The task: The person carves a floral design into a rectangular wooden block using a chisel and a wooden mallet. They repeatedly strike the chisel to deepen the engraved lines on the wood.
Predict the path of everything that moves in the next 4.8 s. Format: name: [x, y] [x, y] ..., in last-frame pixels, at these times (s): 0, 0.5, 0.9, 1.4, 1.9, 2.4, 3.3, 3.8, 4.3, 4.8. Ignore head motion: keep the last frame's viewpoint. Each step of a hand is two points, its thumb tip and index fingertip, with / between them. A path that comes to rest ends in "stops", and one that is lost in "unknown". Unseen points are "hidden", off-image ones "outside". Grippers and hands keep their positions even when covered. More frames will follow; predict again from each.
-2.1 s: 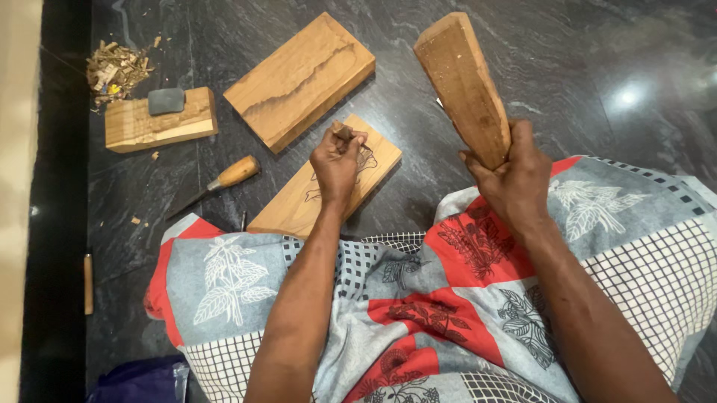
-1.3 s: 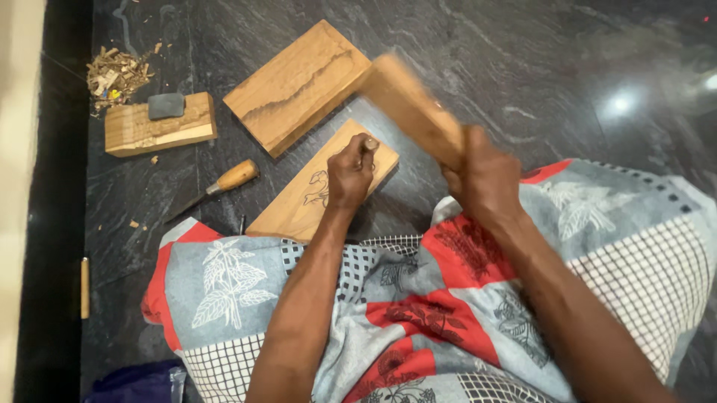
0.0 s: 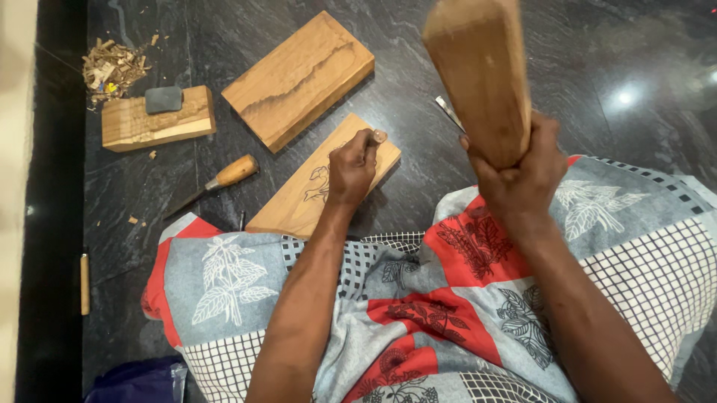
wooden mallet: [484, 84] [439, 157] [435, 163] [431, 163] [429, 164] [428, 164] [372, 104] [469, 122] stops
small brown-handled carving chisel: [375, 141] [317, 134] [339, 131] [341, 132] [343, 132] [343, 132] [352, 127] [346, 120] [350, 124] [351, 125]
left hand: [377, 139]/[375, 133] [326, 131]/[318, 124] [349, 138]/[349, 130] [351, 140]/[350, 116] [349, 136]/[346, 110] [349, 137]/[346, 109] [359, 134]/[366, 134] [354, 125]/[352, 119] [357, 127]/[358, 122] [361, 127]/[362, 121]
right hand: [460, 148]/[499, 128] [431, 202]/[444, 192] [426, 193]/[436, 199] [423, 196]/[434, 201] [422, 197]/[434, 203] [422, 198]/[433, 203] [424, 113]/[422, 101] [463, 183]/[485, 162] stops

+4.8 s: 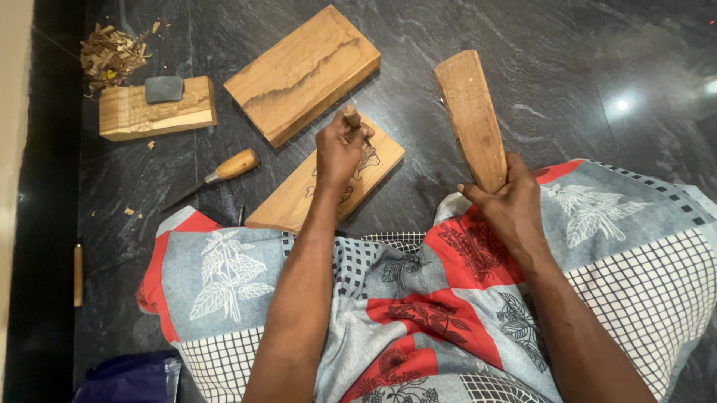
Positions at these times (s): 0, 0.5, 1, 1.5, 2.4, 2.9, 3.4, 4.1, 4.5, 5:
wooden mallet: [474, 122] [562, 67] [445, 107] [460, 98] [444, 59] [434, 167] [424, 163] stops
small brown-handled carving chisel: [355, 123] [369, 133] [341, 125] [349, 127] [358, 123] [331, 127] [344, 125] [358, 126] [346, 119] [344, 123]
left hand: [365, 126]/[366, 120] [373, 135]/[373, 126] [351, 129]/[350, 128] [357, 131]/[359, 127] [365, 131]/[367, 122] [339, 122]/[335, 115] [353, 131]/[357, 123] [365, 133]/[369, 128] [355, 124]/[355, 108] [355, 126]/[357, 111]
right hand: [462, 186]/[488, 164] [496, 135]/[542, 132] [451, 167]/[480, 143] [457, 161]/[490, 136] [446, 111]/[468, 91] [426, 203]/[441, 214] [415, 199]/[423, 197] stops

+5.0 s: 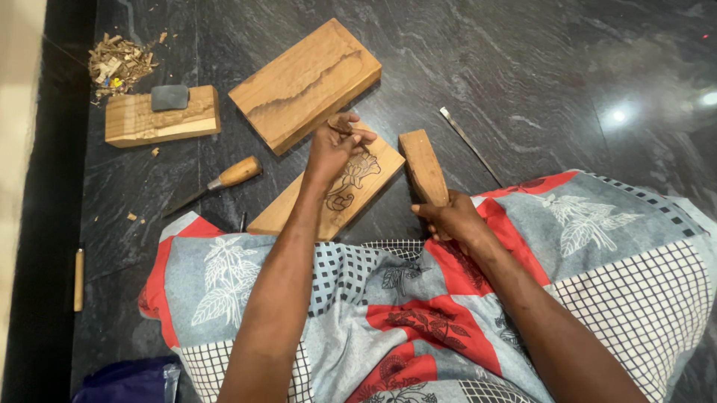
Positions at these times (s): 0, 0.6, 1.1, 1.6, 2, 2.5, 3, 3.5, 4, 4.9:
wooden mallet: [425, 171] [425, 169] [424, 170] [424, 169] [443, 114] [378, 108] [474, 143] [468, 143] [467, 143] [471, 131]
small brown-handled carving chisel: [346, 130] [346, 131] [346, 131] [348, 132] [347, 133] [349, 131] [347, 127] [349, 125] [349, 124] [361, 132]
left hand: [357, 134]/[359, 119] [356, 134]/[359, 118] [355, 136]/[359, 119] [357, 136]/[360, 120] [359, 134]/[363, 124] [357, 136]/[363, 130] [359, 127]/[357, 122] [362, 130]/[361, 127] [361, 129]/[362, 128] [370, 135]/[369, 134]
right hand: [415, 205]/[424, 206] [415, 206]/[423, 203] [414, 205]/[424, 201] [415, 206]/[423, 201] [431, 182]/[456, 164] [428, 135]/[430, 105] [461, 199]/[479, 179] [457, 201]/[479, 180] [457, 202]/[478, 179] [459, 192]/[488, 172]

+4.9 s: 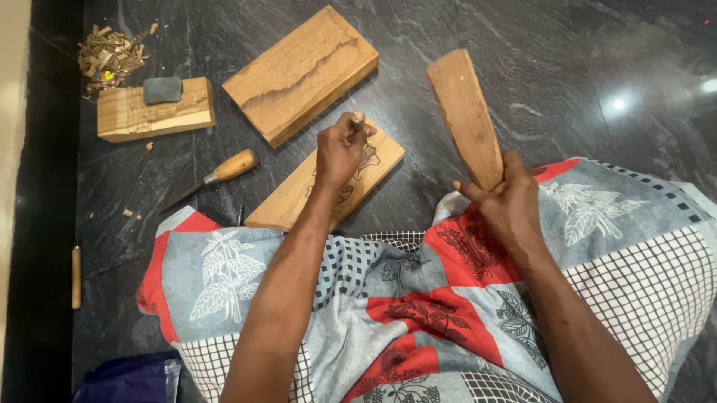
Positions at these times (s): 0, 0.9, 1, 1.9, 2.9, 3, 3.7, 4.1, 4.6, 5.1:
wooden mallet: [468, 121] [400, 109] [427, 109] [465, 99] [415, 105] [389, 137] [462, 127] [459, 139] [435, 166] [426, 174]
small brown-handled carving chisel: [357, 124] [351, 131] [334, 129] [342, 129] [362, 137] [363, 150] [342, 126] [326, 109] [314, 114] [323, 116]
left hand: [367, 127]/[366, 126] [356, 129]/[358, 131] [344, 130]/[346, 126] [352, 131]/[352, 125] [368, 137]/[369, 134] [370, 139]/[368, 139] [352, 129]/[357, 116] [337, 115]/[336, 104] [322, 113]/[322, 105] [334, 117]/[332, 106]
right hand: [458, 183]/[486, 163] [430, 154]/[450, 128] [443, 165]/[470, 141] [460, 161]/[496, 140] [440, 159]/[469, 120] [440, 161]/[444, 148] [450, 185]/[473, 169] [447, 189]/[458, 189] [426, 194]/[437, 199] [421, 203]/[433, 208]

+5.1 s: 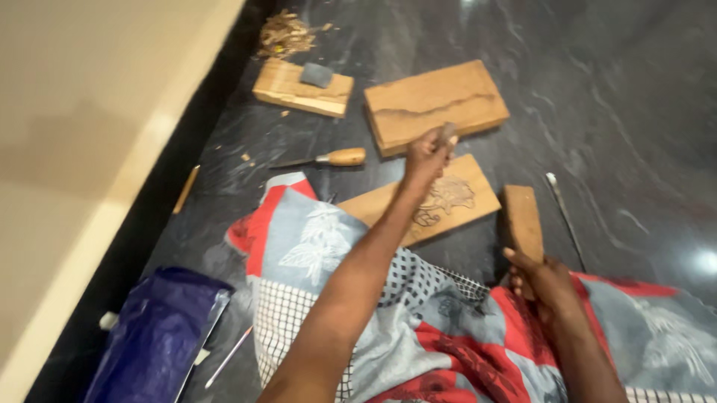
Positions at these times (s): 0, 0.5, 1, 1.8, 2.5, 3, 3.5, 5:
wooden mallet: [523, 227] [519, 225] [522, 220] [523, 219] [524, 218] [526, 217] [526, 217] [596, 157]
small brown-handled carving chisel: [444, 141] [436, 142] [433, 157] [453, 158] [459, 155] [458, 155] [461, 152] [459, 148]
left hand: [454, 145]/[455, 135] [454, 138]/[448, 141] [448, 151]/[434, 154] [462, 155]/[454, 161] [468, 152]/[460, 158] [467, 151]/[458, 158] [470, 152]/[464, 156] [470, 144]/[456, 156]
right hand: [508, 252]/[517, 261] [503, 251]/[512, 261] [506, 246]/[514, 253] [506, 246]/[514, 253] [506, 245]/[515, 255] [507, 244]/[516, 254] [508, 245]/[515, 254] [571, 215]/[601, 202]

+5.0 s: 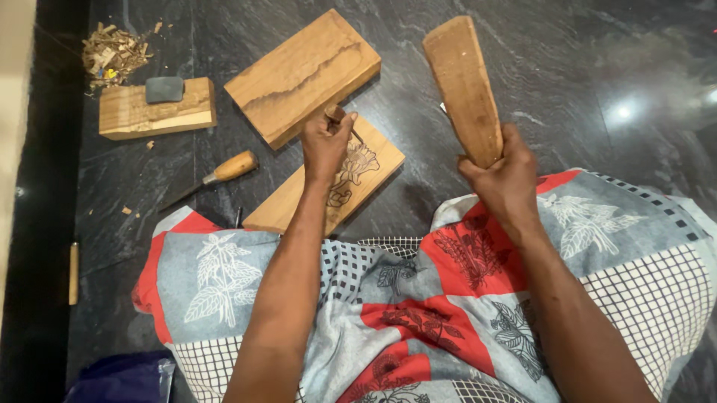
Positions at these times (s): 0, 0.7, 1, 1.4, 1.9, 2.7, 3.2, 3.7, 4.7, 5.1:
wooden mallet: [466, 93] [465, 97] [463, 98] [454, 78] [392, 77] [470, 89] [474, 55] [446, 81] [471, 65] [400, 71]
small brown-handled carving chisel: [343, 122] [344, 121] [346, 120] [358, 122] [352, 122] [344, 123] [348, 123] [339, 118] [349, 120] [348, 124]
left hand: [353, 114]/[343, 131] [353, 114]/[349, 129] [355, 111]/[347, 126] [375, 120]/[361, 132] [367, 118]/[359, 125] [357, 115]/[355, 127] [363, 116]/[359, 125] [350, 112]/[349, 119] [364, 117]/[358, 128] [360, 119]/[357, 125]
right hand: [462, 158]/[484, 136] [464, 160]/[488, 138] [465, 160]/[487, 139] [461, 142]/[488, 119] [434, 132]/[449, 102] [476, 151]/[500, 131] [469, 114]/[505, 91] [460, 146]/[486, 120] [473, 130]/[501, 107] [435, 139]/[451, 99]

